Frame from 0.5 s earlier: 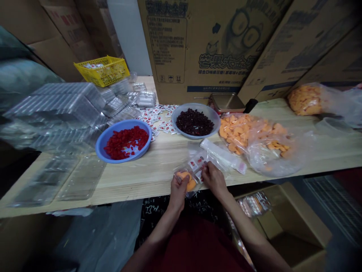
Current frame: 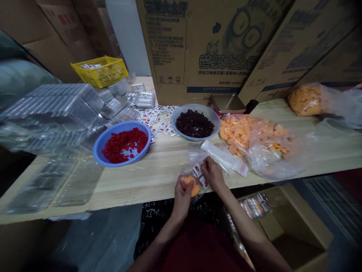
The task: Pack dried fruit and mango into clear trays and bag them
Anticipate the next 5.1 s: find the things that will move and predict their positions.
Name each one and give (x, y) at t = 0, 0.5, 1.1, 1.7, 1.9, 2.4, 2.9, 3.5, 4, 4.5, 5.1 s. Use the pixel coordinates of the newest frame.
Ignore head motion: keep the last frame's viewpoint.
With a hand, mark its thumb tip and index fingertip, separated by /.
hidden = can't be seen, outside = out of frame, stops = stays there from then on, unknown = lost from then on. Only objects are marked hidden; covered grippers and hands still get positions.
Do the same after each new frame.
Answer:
filled snack tray in clear bag: (196, 177) (195, 178) (204, 175) (204, 181) (204, 178) (208, 176) (322, 236) hidden hidden hidden hidden
left hand: (194, 180)/(191, 176) (194, 182)/(190, 176) (195, 186)/(196, 181) (197, 197)/(198, 193) (197, 196)/(196, 192) (195, 194)/(195, 190) (196, 188)/(193, 180) (180, 183)/(175, 176) (59, 182)/(52, 183) (60, 181)/(56, 180) (45, 183)/(47, 183)
right hand: (204, 164)/(203, 164) (199, 165)/(198, 169) (203, 184)/(202, 185) (204, 193)/(203, 198) (197, 204)/(197, 209) (198, 202)/(191, 191) outside unknown

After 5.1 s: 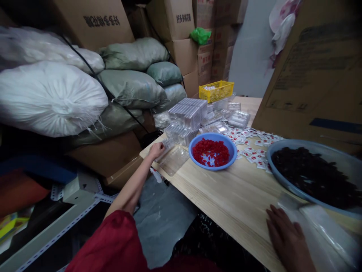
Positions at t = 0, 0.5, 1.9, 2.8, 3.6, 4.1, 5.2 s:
clear compartment tray: (163, 147) (157, 130) (246, 202) stops
left hand: (164, 149)/(164, 149) (150, 136)/(152, 137) (213, 158)/(214, 156) (214, 153)/(213, 153) (234, 165)/(235, 163) (215, 161)/(215, 159) (255, 197)/(257, 198)
right hand: (270, 223)/(266, 211) (276, 234)/(270, 217) (302, 178)/(299, 173) (263, 205)/(258, 205) (289, 222)/(279, 213) (320, 184)/(318, 184) (295, 233)/(287, 228)

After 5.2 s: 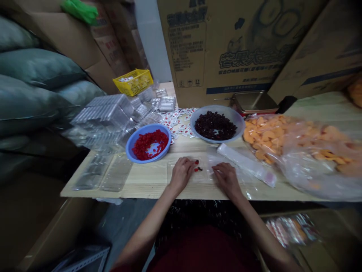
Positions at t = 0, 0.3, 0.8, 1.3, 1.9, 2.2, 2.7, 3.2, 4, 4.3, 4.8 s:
left hand: (190, 163)/(192, 163) (156, 149)/(157, 145) (152, 147)/(152, 140) (200, 176)/(202, 175) (191, 175)/(196, 167) (187, 160)/(189, 155) (188, 135)/(189, 132) (188, 140)/(190, 137) (179, 158)/(180, 159) (183, 163)/(184, 160) (185, 164)/(183, 160)
right hand: (215, 170)/(212, 169) (213, 170)/(211, 169) (214, 179)/(212, 179) (210, 180)/(206, 179) (341, 155)/(335, 156) (274, 146)/(269, 145) (193, 142)/(188, 139) (194, 143)/(190, 144) (193, 177)/(187, 172) (193, 182)/(188, 179) (333, 166)/(326, 162)

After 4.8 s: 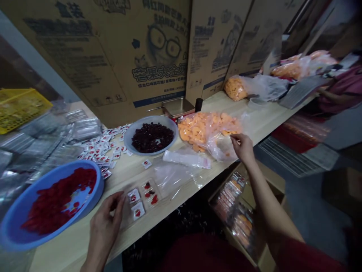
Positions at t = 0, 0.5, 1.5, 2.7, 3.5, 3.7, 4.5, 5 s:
orange mango piece: hidden hidden hidden (118, 222) (119, 235) stops
orange mango piece: hidden hidden hidden (131, 198) (107, 220) (112, 219) (120, 219) (120, 219)
left hand: (126, 200)/(124, 194) (138, 198)/(137, 196) (177, 173)/(178, 170) (114, 228)/(118, 224) (105, 228)/(106, 218) (106, 225)/(111, 215) (99, 235)/(98, 219) outside
right hand: (228, 141)/(225, 140) (217, 144)/(217, 142) (233, 142)/(237, 142) (133, 201)/(138, 195) (110, 222)/(106, 216) (121, 223)/(115, 224) (113, 213)/(106, 212) (148, 217)/(133, 198)

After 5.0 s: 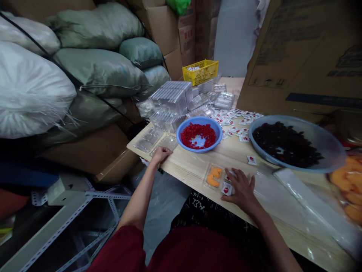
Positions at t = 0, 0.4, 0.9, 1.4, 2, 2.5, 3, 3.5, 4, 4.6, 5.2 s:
clear tray lid: (165, 145) (166, 146) (165, 143) (185, 158) (164, 156) (164, 156) (160, 148) (158, 147) (148, 134) (232, 183) (231, 181)
left hand: (173, 152)/(170, 154) (171, 152)/(171, 154) (165, 148)/(167, 150) (179, 164)/(180, 166) (174, 166)/(177, 167) (173, 168)/(176, 170) (167, 150)/(167, 151) (162, 146)/(164, 147) (151, 145)/(153, 148) (212, 180)/(206, 170) (214, 167)/(211, 165)
right hand: (224, 193)/(226, 170) (225, 195)/(227, 174) (226, 191)/(226, 178) (185, 152)/(175, 153) (179, 156)/(169, 156) (179, 159)/(168, 157) unknown

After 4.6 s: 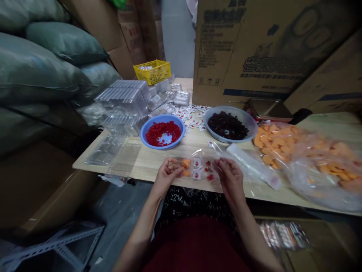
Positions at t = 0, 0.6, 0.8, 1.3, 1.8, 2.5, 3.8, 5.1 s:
clear compartment tray: (197, 169) (197, 169) (196, 171) (206, 174) (188, 167) (185, 165) (210, 173) (223, 171)
clear tray lid: (196, 164) (197, 167) (196, 169) (207, 172) (190, 166) (186, 164) (211, 172) (224, 170)
clear plastic bag: (240, 168) (240, 168) (240, 168) (240, 168) (223, 166) (223, 161) (221, 166) (224, 172)
white sachet with red print: (197, 163) (197, 162) (195, 164) (206, 166) (187, 161) (183, 159) (209, 168) hidden
white sachet with red print: (196, 175) (197, 174) (195, 177) (206, 181) (189, 173) (188, 170) (212, 180) hidden
orange mango piece: (186, 173) (186, 173) (184, 176) (194, 181) (179, 178) (177, 177) (200, 183) hidden
orange mango piece: (186, 163) (187, 163) (185, 166) (194, 169) (177, 167) (174, 166) (196, 173) (208, 169)
red dried fruit piece: (208, 163) (208, 161) (206, 163) (218, 164) (197, 156) (193, 153) (218, 161) (228, 161)
red dried fruit piece: (206, 169) (206, 168) (205, 169) (201, 166) (197, 164) (195, 160) hidden hidden
red dried fruit piece: (210, 178) (210, 176) (209, 177) (222, 181) (203, 168) (201, 164) (223, 175) (236, 174)
dark dried fruit piece: (209, 170) (209, 169) (209, 169) (205, 164) (202, 160) (199, 157) (223, 168) hidden
left hand: (182, 169)/(176, 162) (183, 159)/(180, 158) (184, 161)/(180, 162) (196, 175)/(196, 169) (183, 172)/(182, 165) (180, 171)/(178, 165) (205, 177)/(199, 170) (216, 171)/(210, 168)
right hand: (221, 163)/(223, 159) (212, 169)/(214, 163) (211, 168)/(213, 162) (223, 171)/(222, 171) (233, 170)/(234, 171) (224, 163)/(223, 165) (226, 164)/(227, 166) (220, 177)/(216, 178)

